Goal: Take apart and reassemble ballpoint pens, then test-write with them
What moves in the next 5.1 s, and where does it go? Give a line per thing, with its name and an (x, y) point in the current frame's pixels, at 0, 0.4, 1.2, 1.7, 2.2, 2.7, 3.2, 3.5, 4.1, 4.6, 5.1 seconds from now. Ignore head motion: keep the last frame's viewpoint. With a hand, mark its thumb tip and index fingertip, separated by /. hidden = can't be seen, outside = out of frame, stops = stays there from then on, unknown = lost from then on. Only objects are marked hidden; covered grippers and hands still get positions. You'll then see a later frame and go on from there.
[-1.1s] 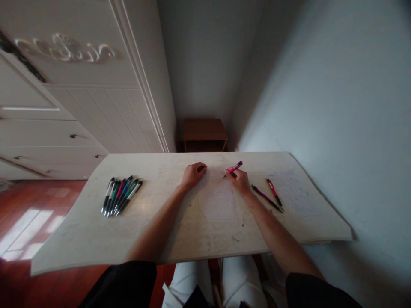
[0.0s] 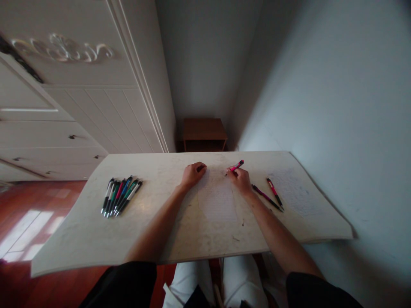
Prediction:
pink ballpoint pen: (234, 168) (236, 167) (235, 167) (233, 169) (236, 169) (234, 169) (240, 168) (235, 167) (233, 165) (231, 170) (301, 257)
right hand: (227, 169)/(226, 173) (228, 169)/(227, 173) (228, 170)/(228, 174) (226, 172)/(226, 177) (228, 171)/(229, 178) (227, 171)/(229, 180) (233, 166)/(230, 165) (236, 169)/(234, 154) (233, 166)/(229, 164) (236, 170)/(234, 160) (288, 252)/(275, 249)

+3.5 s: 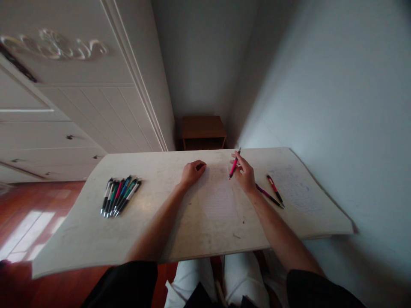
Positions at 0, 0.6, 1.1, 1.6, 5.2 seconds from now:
pink ballpoint pen: (234, 165) (233, 162) (231, 168) (300, 251) (269, 194)
green ballpoint pen: (112, 198) (112, 198) hidden hidden (103, 206)
left hand: (205, 166)/(206, 166) (204, 166)/(206, 166) (204, 166)/(206, 166) (205, 167)/(206, 167) (108, 223)/(108, 218)
right hand: (235, 166)/(234, 151) (233, 163)/(228, 162) (236, 167)/(234, 158) (289, 249)/(276, 246) unknown

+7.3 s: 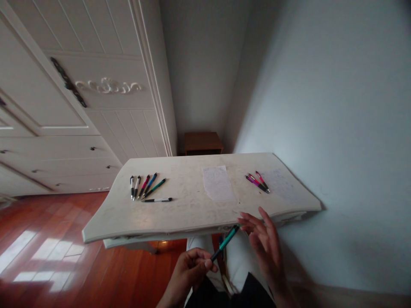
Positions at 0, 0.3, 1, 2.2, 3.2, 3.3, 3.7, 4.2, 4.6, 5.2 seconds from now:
green ballpoint pen: (225, 243) (232, 254) (225, 220) (232, 261) (226, 260) (221, 255) (199, 261) (212, 239) (217, 241) (222, 248)
left hand: (212, 258)/(212, 261) (226, 283)/(224, 277) (229, 234)/(230, 236) (229, 286)/(230, 284) (224, 289)/(228, 286) (225, 280)/(227, 276) (220, 260)/(215, 259) (200, 244)/(200, 243) (204, 244)/(204, 246) (209, 235)/(206, 266)
right hand: (253, 234)/(258, 210) (228, 248)/(228, 223) (250, 227)/(243, 204) (248, 245)/(250, 218) (221, 281)/(227, 235) (221, 277)/(230, 233) (219, 268)/(211, 256) (233, 239)/(231, 249) (239, 233)/(241, 249) (244, 245)/(243, 256)

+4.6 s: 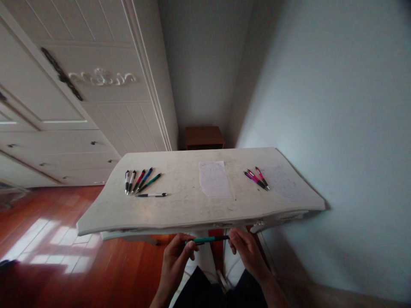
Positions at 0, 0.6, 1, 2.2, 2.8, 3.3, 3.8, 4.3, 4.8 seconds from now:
green ballpoint pen: (207, 240) (213, 246) (221, 235) (241, 253) (248, 279) (255, 304) outside outside outside
left hand: (193, 242)/(194, 243) (199, 233)/(195, 264) (209, 235)/(208, 229) (227, 247)/(226, 271) (240, 289)/(240, 279) outside outside outside (230, 293)/outside
right hand: (230, 232)/(232, 249) (236, 245)/(235, 256) (242, 234)/(244, 249) (263, 245)/(262, 260) (265, 261)/(273, 288) (274, 280)/(285, 304) (284, 301)/outside outside outside

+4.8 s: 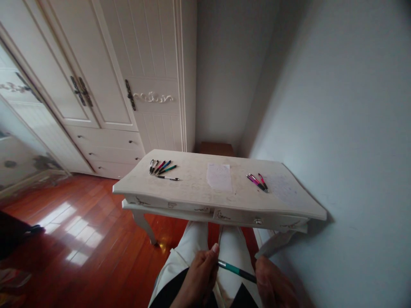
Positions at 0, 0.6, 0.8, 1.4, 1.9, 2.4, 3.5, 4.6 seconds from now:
green ballpoint pen: (234, 269) (219, 233) (218, 213) (213, 160) (217, 160) stops
left hand: (216, 243)/(212, 275) (211, 237)/(213, 225) (217, 218)/(219, 208) (212, 154)/(210, 161) (213, 158)/(212, 159) (212, 162)/(211, 160) (210, 158)/(211, 162) (214, 162)/(211, 159)
right hand: (259, 274)/(258, 292) (241, 236)/(239, 248) (238, 211)/(238, 221) (218, 163)/(222, 166) (226, 158)/(226, 167) (223, 162)/(224, 163) (223, 164)/(224, 163) (226, 158)/(226, 166)

